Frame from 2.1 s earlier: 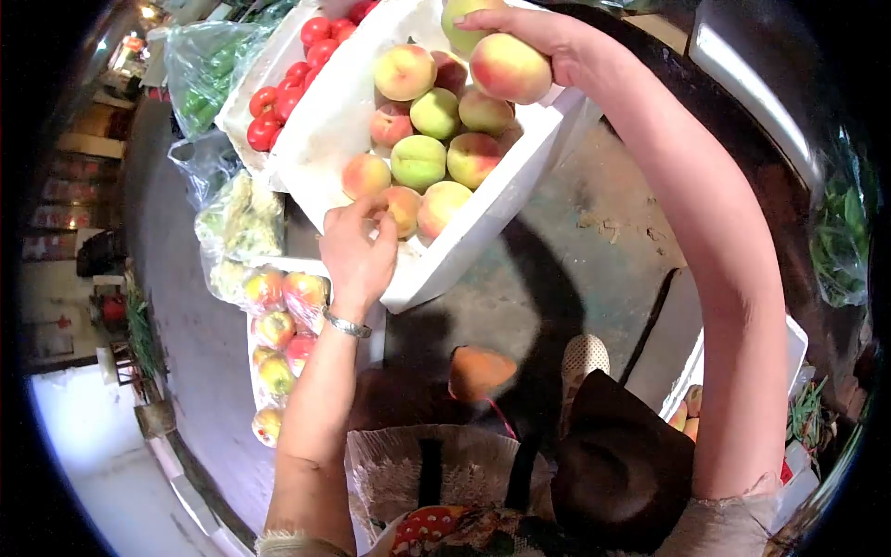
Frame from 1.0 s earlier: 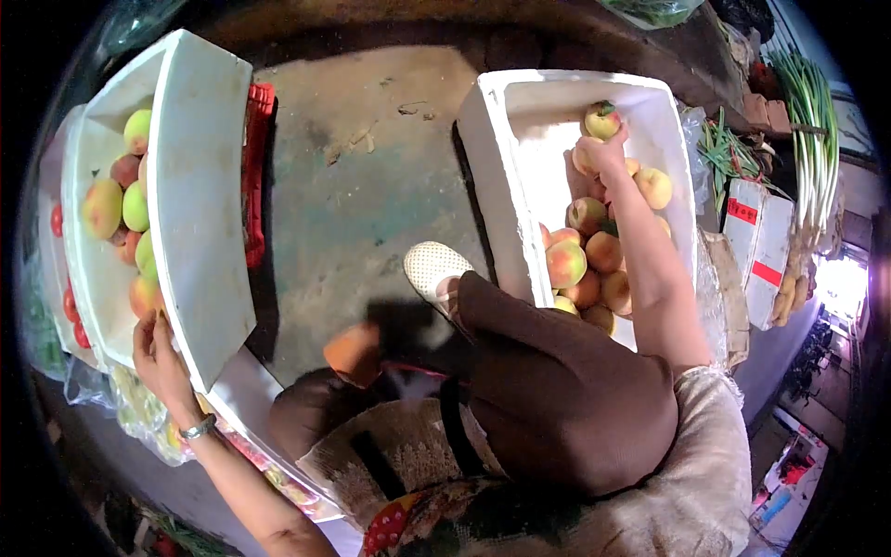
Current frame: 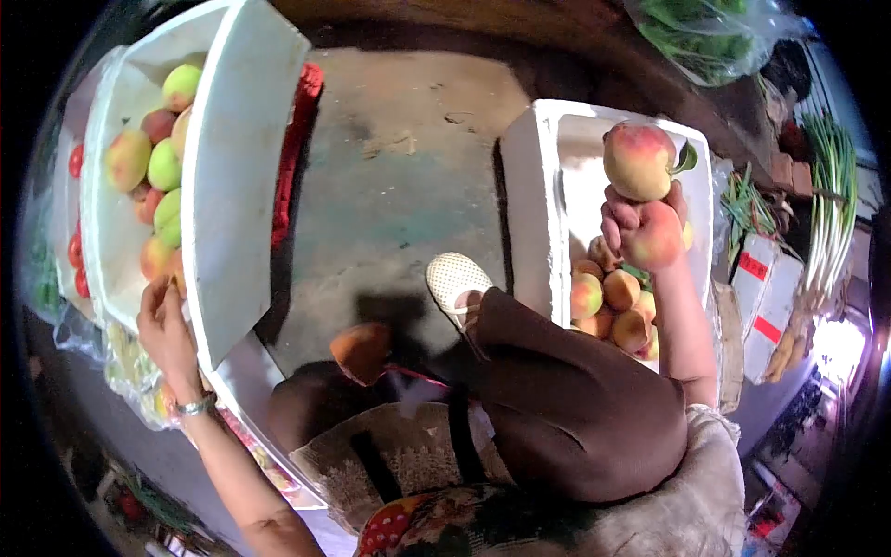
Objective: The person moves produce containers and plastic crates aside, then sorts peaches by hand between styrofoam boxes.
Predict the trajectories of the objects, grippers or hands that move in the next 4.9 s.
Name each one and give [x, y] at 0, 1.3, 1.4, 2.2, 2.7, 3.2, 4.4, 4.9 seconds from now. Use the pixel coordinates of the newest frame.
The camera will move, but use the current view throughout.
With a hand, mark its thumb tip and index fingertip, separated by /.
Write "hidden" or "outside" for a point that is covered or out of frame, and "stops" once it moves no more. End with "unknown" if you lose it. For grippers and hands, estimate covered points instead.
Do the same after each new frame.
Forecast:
yellow-red peach with a leaf: [639, 160] [125, 258] [126, 243] stops
pink-yellow peach: [650, 234] [162, 224] stops
yellow-green peach: hidden hidden hidden [614, 257] [612, 260] [610, 263] [178, 295] [178, 295]
dull red peach: hidden hidden hidden hidden hidden [577, 249] [121, 253] [146, 272]
left hand: [167, 288]/[164, 279] [154, 283]/[125, 276] [173, 284]/[145, 266] [155, 282]/[145, 266] [159, 282]/[146, 263] [159, 284]/[149, 267] [121, 322]/[107, 303] [129, 301]/[117, 286]
right hand: [678, 171]/[624, 199] outside [541, 59]/[534, 41] [636, 250]/[613, 232] [567, 260]/[565, 227] [576, 255]/[581, 229] [121, 256]/[120, 218] [609, 125]/[622, 100]

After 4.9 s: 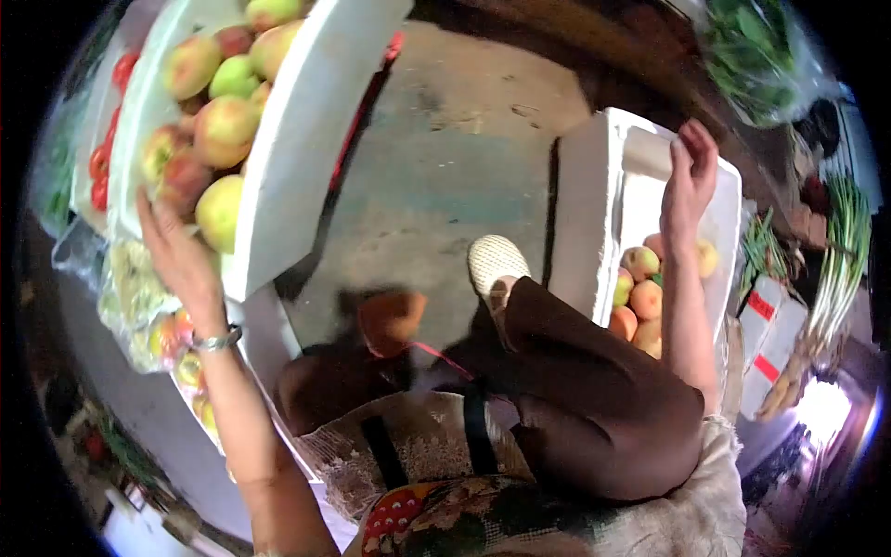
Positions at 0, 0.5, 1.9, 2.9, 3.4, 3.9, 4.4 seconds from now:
large yellow peach: hidden hidden [682, 230] [486, 222] [238, 173] [241, 16] [241, 16]
red peach with leaves: hidden hidden [657, 259] [628, 187] [608, 204] stops
left hand: [160, 202]/[145, 189] [160, 194]/[149, 183] [179, 192]/[142, 180] [469, 208]/[552, 204] [156, 193]/[215, 132] [224, 64]/[195, 41] [268, 207]/[236, 156]
right hand: [678, 141]/[690, 123] [590, 181]/[606, 137] [684, 231]/[704, 228] [654, 188]/[672, 164] [617, 245]/[633, 205] [574, 218]/[609, 184] [655, 213]/[623, 207]

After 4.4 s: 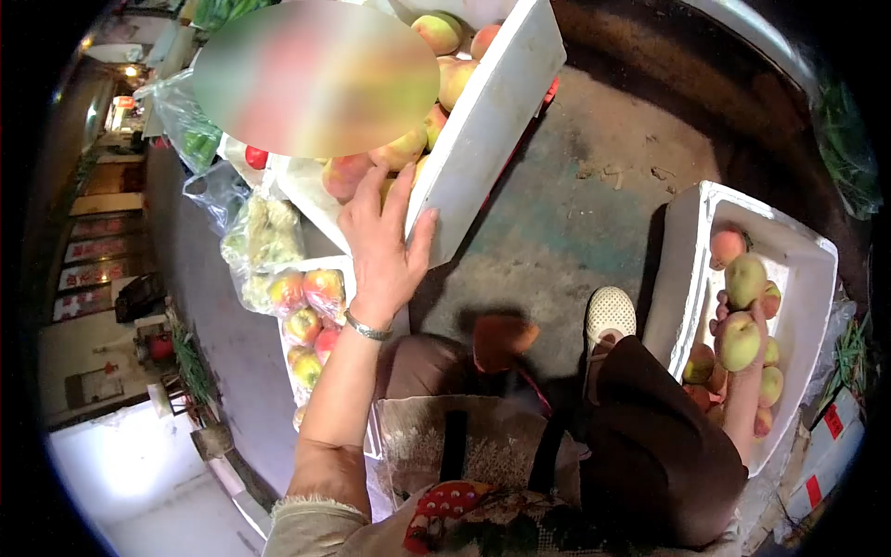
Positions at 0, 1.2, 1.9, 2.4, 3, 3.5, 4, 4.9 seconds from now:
green peach: [745, 280] [442, 31] [442, 31] [442, 31] hidden hidden hidden hidden
yellow-green peach: [738, 341] [402, 85] stops
yellow-red peach: [767, 298] [767, 298] [683, 289] [377, 90] [446, 12] hidden hidden hidden
green-red peach: hidden [705, 363] [705, 363] [698, 360] [728, 335] outside [379, 51] [379, 51]
red peach: hidden [735, 377] [735, 377] [732, 380] [728, 383] [466, 32] [427, 42] [427, 42]
left hand: [425, 216]/[407, 169] [433, 206]/[424, 175] [659, 293]/[658, 253] [330, 76]/[386, 63] [426, 231]/[407, 179] [430, 220]/[408, 175] [426, 220]/[408, 179] [646, 302]/[651, 272]
right hand: [756, 298]/[730, 286] [789, 307]/[800, 301] [796, 326]/[778, 282] [697, 382]/[710, 341] [745, 348]/[725, 325] outside [682, 105]/[684, 78] [780, 330]/[742, 303]

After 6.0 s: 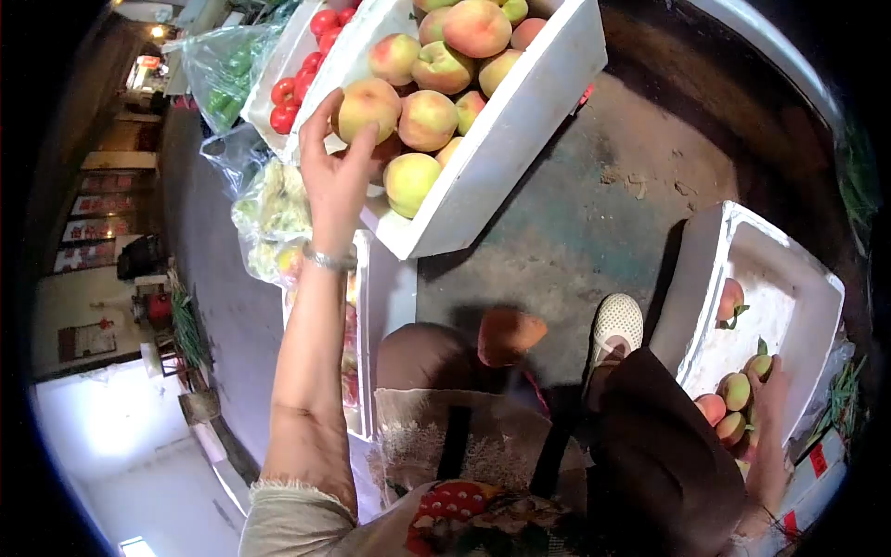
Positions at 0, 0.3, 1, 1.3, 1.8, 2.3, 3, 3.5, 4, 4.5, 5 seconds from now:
red peach: [476, 26] [476, 26] [482, 24] [484, 23] [524, 12] stops
yellow-orange peach: [368, 110] [374, 87] stops
green-red peach: [759, 369] [786, 334] [362, 8] [388, 11] [388, 11] [388, 11] [388, 11] [388, 11] [388, 11] hidden hidden
large yellow-green peach: [735, 391] [767, 380] [396, 40] [458, 81] stops
green-red peach: hidden hidden hidden hidden [744, 393] [747, 392] [743, 383] [769, 258] outside hidden hidden
pink-red peach: hidden hidden hidden hidden hidden hidden hidden [756, 339] [478, 26] [465, 27] [465, 27]
left hand: [373, 127]/[341, 95] [395, 179]/[356, 139] [406, 174]/[372, 130] [405, 171]/[369, 132] [398, 161]/[377, 133] [403, 161]/[375, 126] [397, 163]/[380, 134] [409, 176]/[383, 137] [410, 174]/[382, 134] [405, 164]/[395, 136] unknown
right hand: [756, 376]/[776, 356] [800, 334]/[793, 327] [355, 1]/outside outside [773, 323]/[792, 308] [728, 417]/[758, 387] [730, 396]/[759, 377] [794, 272]/[765, 259] outside [800, 256]/[813, 238] [738, 449]/[754, 433]

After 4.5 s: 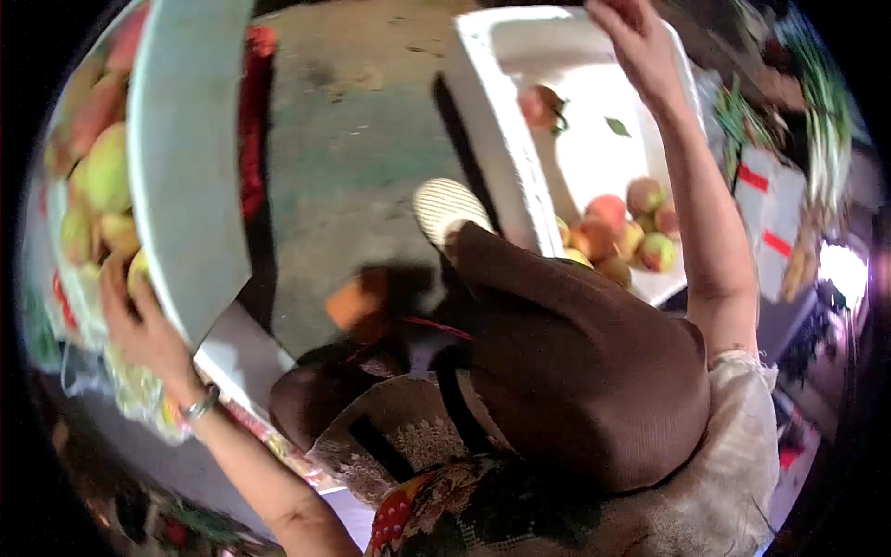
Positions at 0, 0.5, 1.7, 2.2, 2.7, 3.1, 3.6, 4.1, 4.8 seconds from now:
orange-red peach: hidden [654, 196] [110, 349] [80, 304] stops
large green-red peach: hidden hidden [618, 162] [333, 99] [99, 281] stops
green-pink peach: hidden hidden hidden hidden hidden [648, 255] [649, 227] [295, 163] [41, 237]
orange-pink peach: [596, 236] [596, 236] [596, 236] [596, 236] [596, 236] [596, 236] [596, 236] [597, 224] [598, 204]
right hand: [590, 10]/outside [665, 224]/[669, 200] [609, 153]/[615, 137] [333, 162]/[285, 49] [161, 257]/[100, 252] [611, 156]/[615, 114] [639, 221]/[638, 205] [586, 245]/[576, 213] [607, 209]/[587, 185]

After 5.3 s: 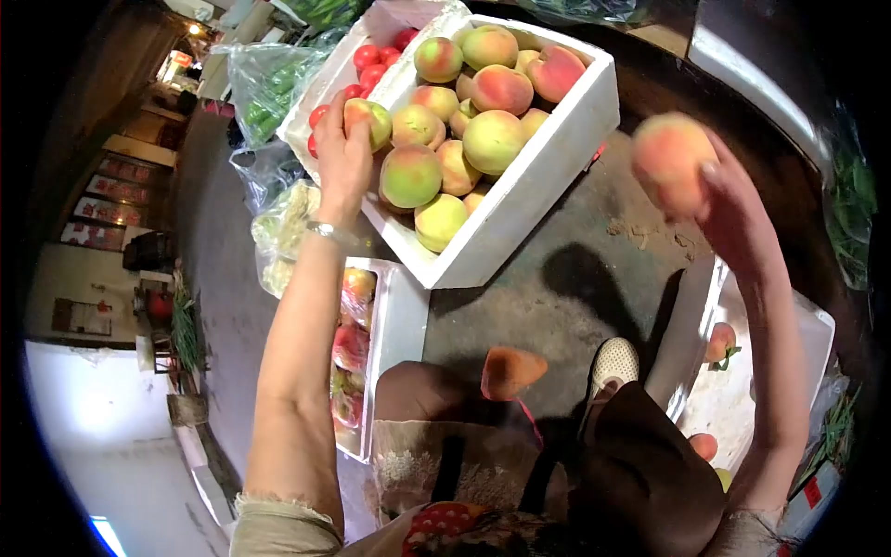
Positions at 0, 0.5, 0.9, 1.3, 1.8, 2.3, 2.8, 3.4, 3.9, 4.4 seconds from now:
green-pink peach: [366, 124] [360, 141] [361, 141] [365, 135] [362, 101] [383, 97] stops
orange-pink peach: [674, 164] [466, 5] [463, 12] [463, 12] [463, 12] [463, 12] [463, 12] [463, 12] hidden hidden
green-red peach: [673, 434] [673, 434] [673, 434] [673, 434] [673, 434] [673, 434] [712, 400] [765, 339] [442, 85] [455, 82]
yellow-orange peach: [653, 468] [653, 468] [653, 468] [653, 468] [653, 468] [653, 468] [685, 451] [740, 416] [444, 189] [439, 214]
left hand: [359, 118]/[345, 94] [384, 158]/[337, 139] [382, 160]/[338, 139] [385, 167]/[342, 138] [363, 86]/[352, 78] [497, 187]/[499, 133] [573, 351]/[595, 312] [467, 232]/[448, 178] [476, 240]/[416, 171] [442, 232]/[406, 193]
right hand: [707, 159]/[671, 132] [458, 8]/outside [478, 16]/[482, 2] [720, 234]/[718, 209] [682, 481]/[708, 458] [679, 471]/[690, 447] [652, 455]/[668, 416] [785, 349]/[754, 346] [456, 82]/[482, 69] [743, 322]/[748, 305]

